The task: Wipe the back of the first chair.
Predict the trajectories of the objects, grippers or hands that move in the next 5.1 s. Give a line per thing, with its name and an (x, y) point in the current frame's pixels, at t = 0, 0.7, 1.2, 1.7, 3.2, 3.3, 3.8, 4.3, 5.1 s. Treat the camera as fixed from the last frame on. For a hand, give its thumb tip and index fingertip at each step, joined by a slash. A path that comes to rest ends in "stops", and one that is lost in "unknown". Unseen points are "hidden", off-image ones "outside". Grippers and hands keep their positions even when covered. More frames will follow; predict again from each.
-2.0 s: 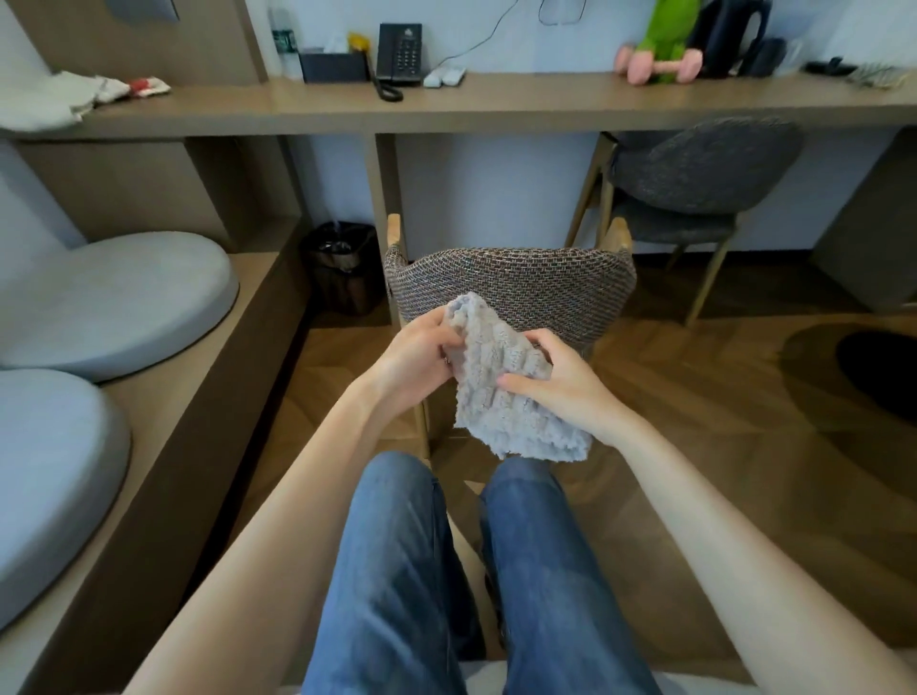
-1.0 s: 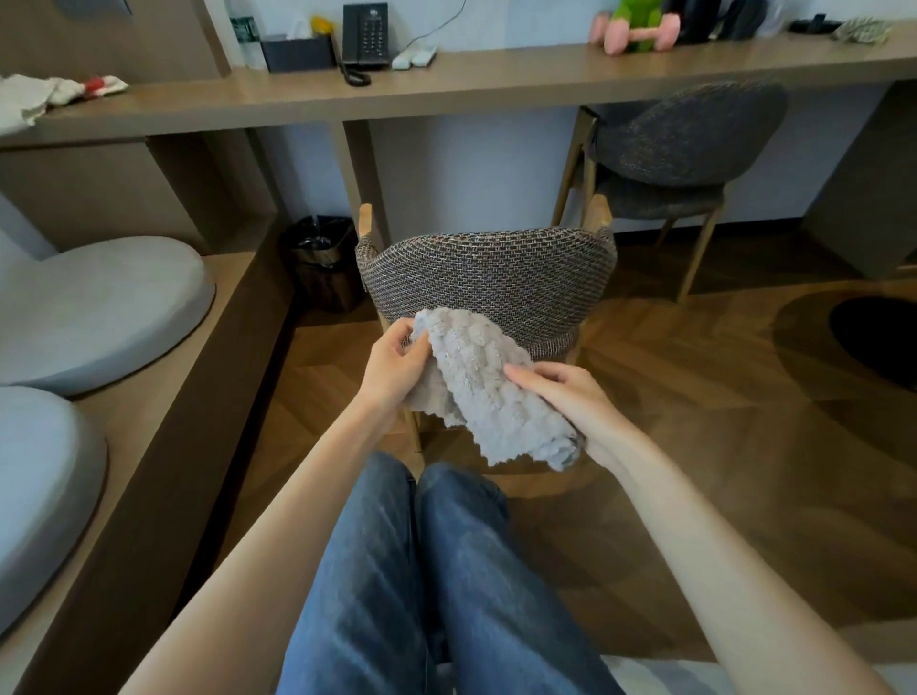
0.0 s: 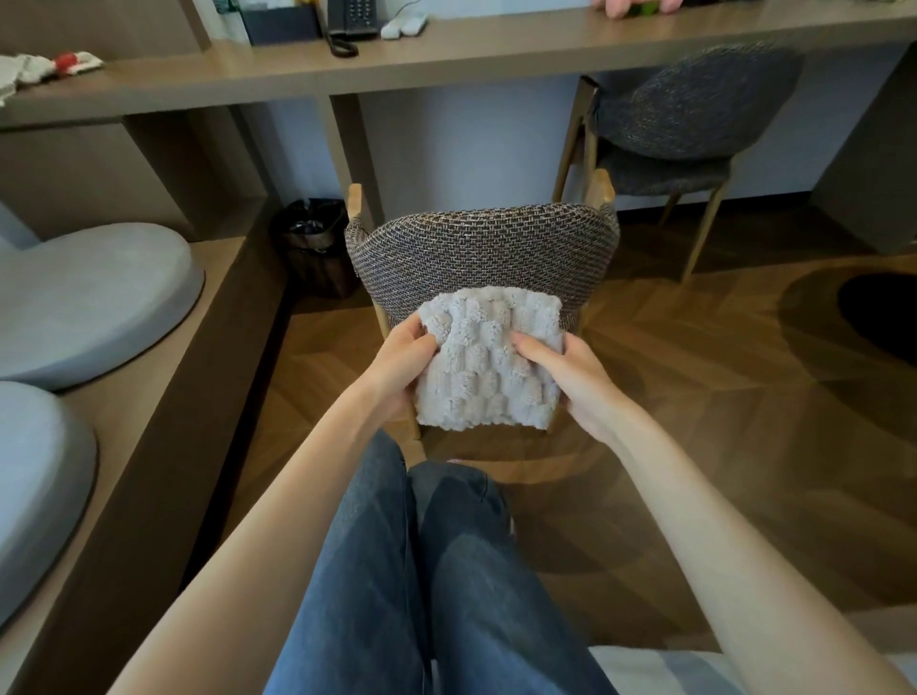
gray cleaning cloth: (489, 358) (520, 222) (496, 292) (491, 310) (586, 259) (580, 274) (612, 243) (579, 308) (610, 274)
left hand: (451, 332)/(461, 313) (449, 249)/(443, 205) (446, 292)/(438, 240) (437, 304)/(437, 251) (522, 333)/(474, 278) (525, 339)/(480, 281) (532, 348)/(493, 287) (537, 351)/(502, 289) (535, 343)/(509, 286)
right hand: (507, 336)/(504, 325) (492, 243)/(507, 221) (497, 301)/(504, 284) (489, 325)/(491, 300) (579, 269)/(598, 247) (571, 282)/(589, 256) (586, 257)/(613, 236) (584, 304)/(589, 304) (611, 262)/(625, 251)

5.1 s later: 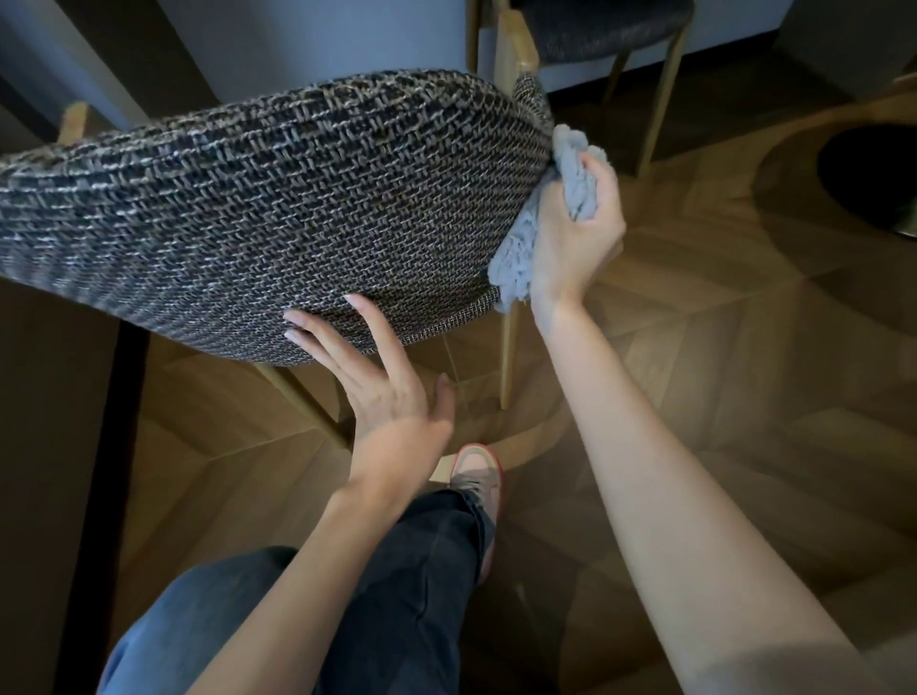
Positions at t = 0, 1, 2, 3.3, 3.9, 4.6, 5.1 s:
gray cleaning cloth: (549, 212) (452, 271) (400, 354) (320, 357) (283, 354) (231, 344) (141, 387)
left hand: (436, 365)/(354, 282) (360, 414)/(252, 318) (270, 405)/(154, 320) (205, 422)/(110, 311) (173, 428)/(82, 322) (155, 423)/(69, 324) (96, 421)/(44, 348)
right hand: (548, 189)/(570, 162) (423, 254)/(457, 214) (419, 332)/(443, 307) (334, 360)/(353, 321) (288, 356)/(309, 319) (253, 345)/(252, 312) (171, 360)/(119, 252)

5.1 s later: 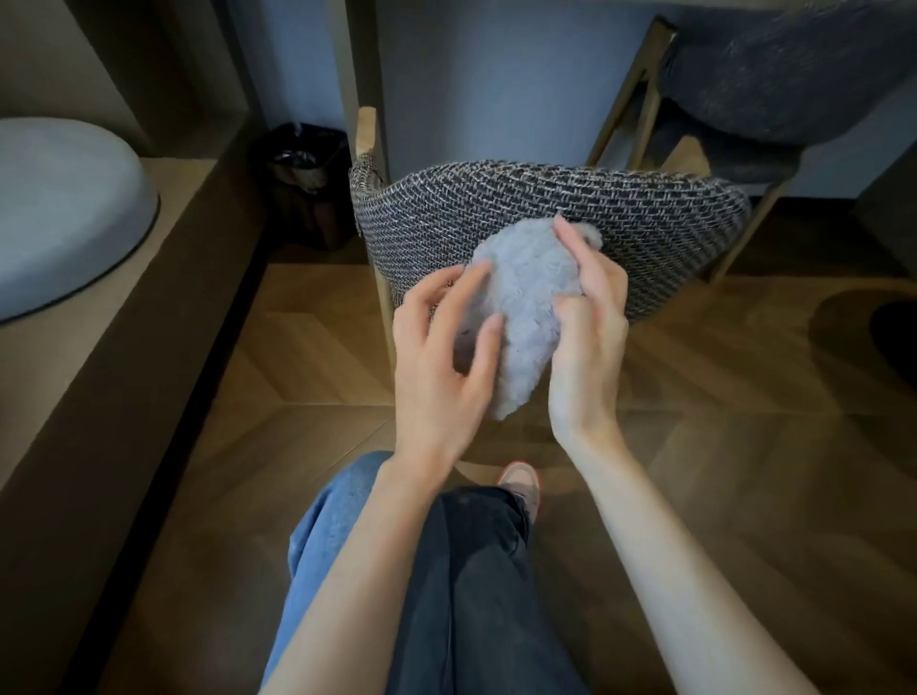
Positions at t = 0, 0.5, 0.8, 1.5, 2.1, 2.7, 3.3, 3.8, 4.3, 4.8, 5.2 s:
gray cleaning cloth: (524, 301) (517, 278) (492, 339) (476, 184) (457, 345) (418, 276) (406, 292) (412, 256) (406, 306) (414, 313) (389, 258)
left hand: (486, 313)/(475, 263) (475, 297)/(478, 273) (451, 349)/(464, 327) (448, 222)/(428, 186) (446, 349)/(437, 326) (407, 290)/(387, 254) (409, 289)/(382, 248) (386, 268)/(372, 236) (400, 280)/(375, 262) (387, 293)/(377, 278) (365, 230)/(349, 221)
right hand: (558, 291)/(558, 226) (538, 296)/(535, 258) (508, 354)/(504, 324) (489, 227)/(497, 181) (469, 352)/(467, 326) (428, 296)/(431, 269) (434, 300)/(423, 263) (475, 286)/(458, 246) (471, 322)/(451, 271) (469, 322)/(451, 270) (478, 315)/(459, 260)

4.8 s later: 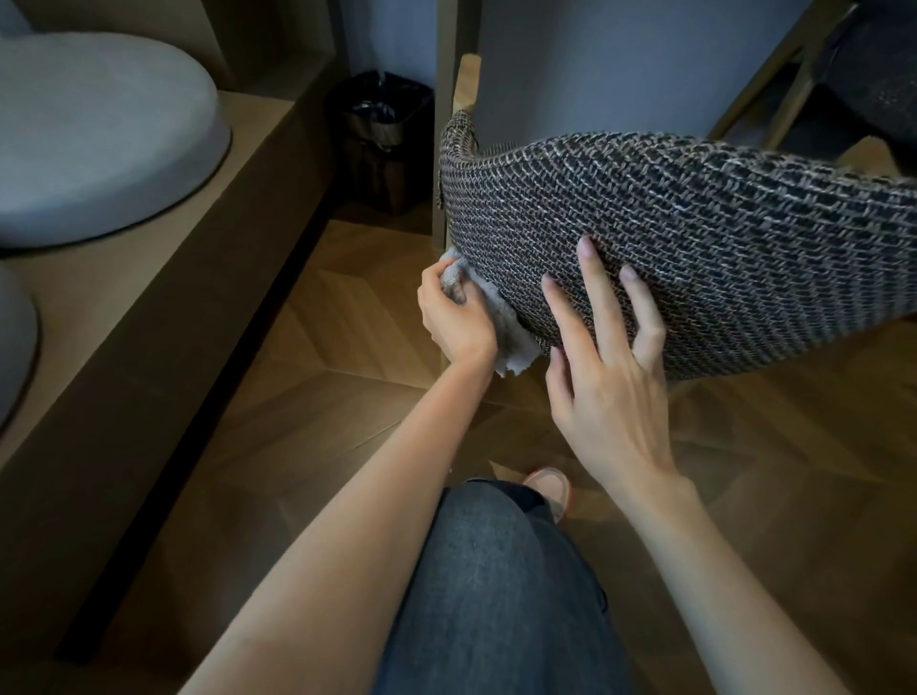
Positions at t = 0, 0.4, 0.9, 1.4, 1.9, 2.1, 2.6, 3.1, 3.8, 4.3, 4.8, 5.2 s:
gray cleaning cloth: (490, 311) (481, 246) (467, 285) (450, 223) (493, 290) (561, 262) (654, 179) (764, 160) (540, 208) (528, 93) outside outside
left hand: (463, 283)/(455, 263) (459, 206)/(442, 193) (442, 248)/(437, 239) (435, 186)/(428, 178) (467, 217)/(457, 207) (536, 186)/(514, 153) (729, 144)/(707, 109) (863, 156)/(860, 88) (537, 122)/(548, 59) (532, 33)/(533, 1) outside outside
right hand: (566, 341)/(561, 274) (583, 336)/(578, 265) (587, 318)/(578, 250) (585, 317)/(571, 251) (584, 341)/(569, 266) (656, 341)/(671, 251) (740, 218)/(816, 176) (869, 188)/outside (749, 179)/(786, 94) (689, 83)/(706, 136) outside outside

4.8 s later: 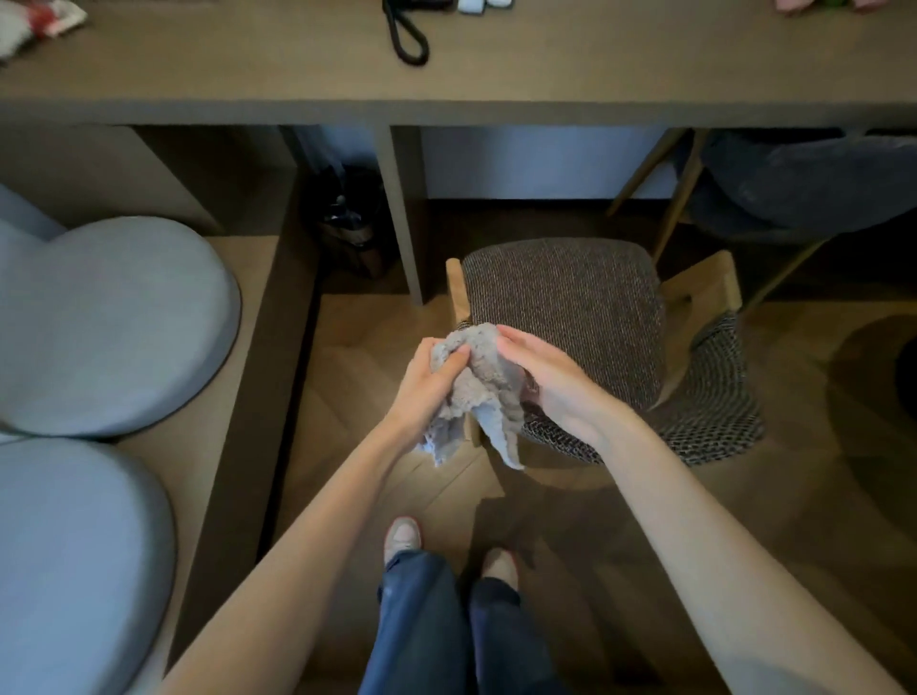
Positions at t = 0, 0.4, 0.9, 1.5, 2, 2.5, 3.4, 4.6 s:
gray cleaning cloth: (480, 390) (454, 312) (447, 293) (465, 391) (443, 402) (440, 351) (455, 397) (436, 291)
left hand: (467, 346)/(460, 348) (447, 291)/(435, 275) (444, 267)/(451, 256) (469, 373)/(475, 361) (439, 389)/(450, 373) (437, 344)/(441, 329) (454, 396)/(455, 388) (444, 266)/(455, 258)
right hand: (490, 342)/(486, 331) (469, 281)/(466, 275) (463, 282)/(469, 265) (488, 385)/(492, 361) (462, 418)/(469, 388) (450, 376)/(457, 362) (459, 410)/(459, 401) (443, 303)/(451, 277)

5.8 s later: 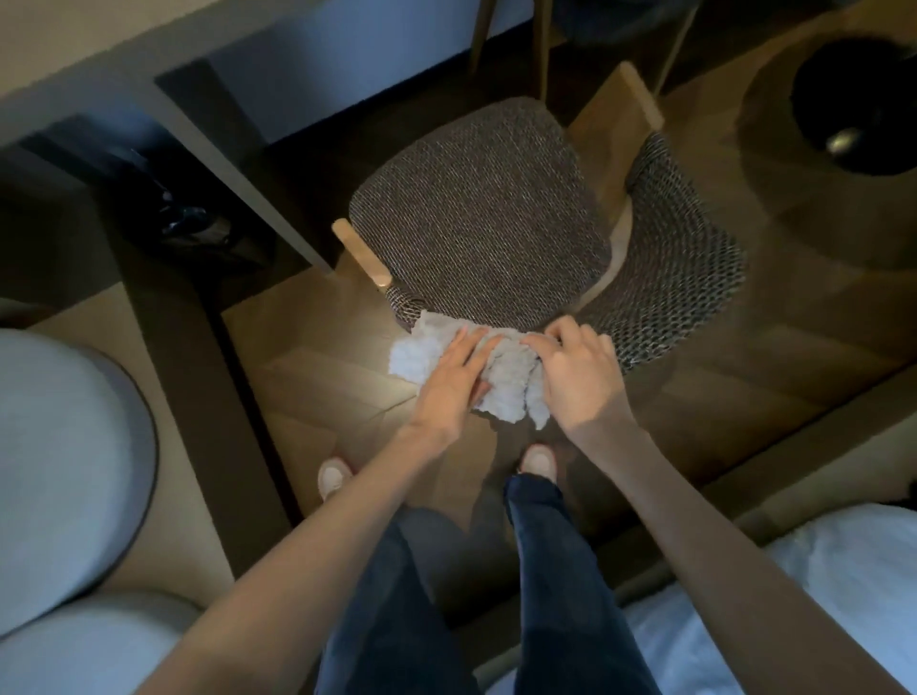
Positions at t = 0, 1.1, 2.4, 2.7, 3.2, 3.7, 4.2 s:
gray cleaning cloth: (473, 368) (637, 333) (660, 67) (631, 85) (677, 192) (716, 268) (607, 439)
left hand: (481, 378)/(492, 332) (698, 351)/(669, 284) (656, 94)/(621, 61) (648, 93)/(627, 88) (687, 195)/(658, 192) (726, 277)/(687, 264) (629, 437)/(586, 421)
right hand: (548, 353)/(524, 323) (739, 285)/(716, 267) (691, 36)/(667, 31) (642, 72)/(623, 68) (700, 176)/(689, 179) (753, 256)/(749, 258) (712, 366)/(678, 354)

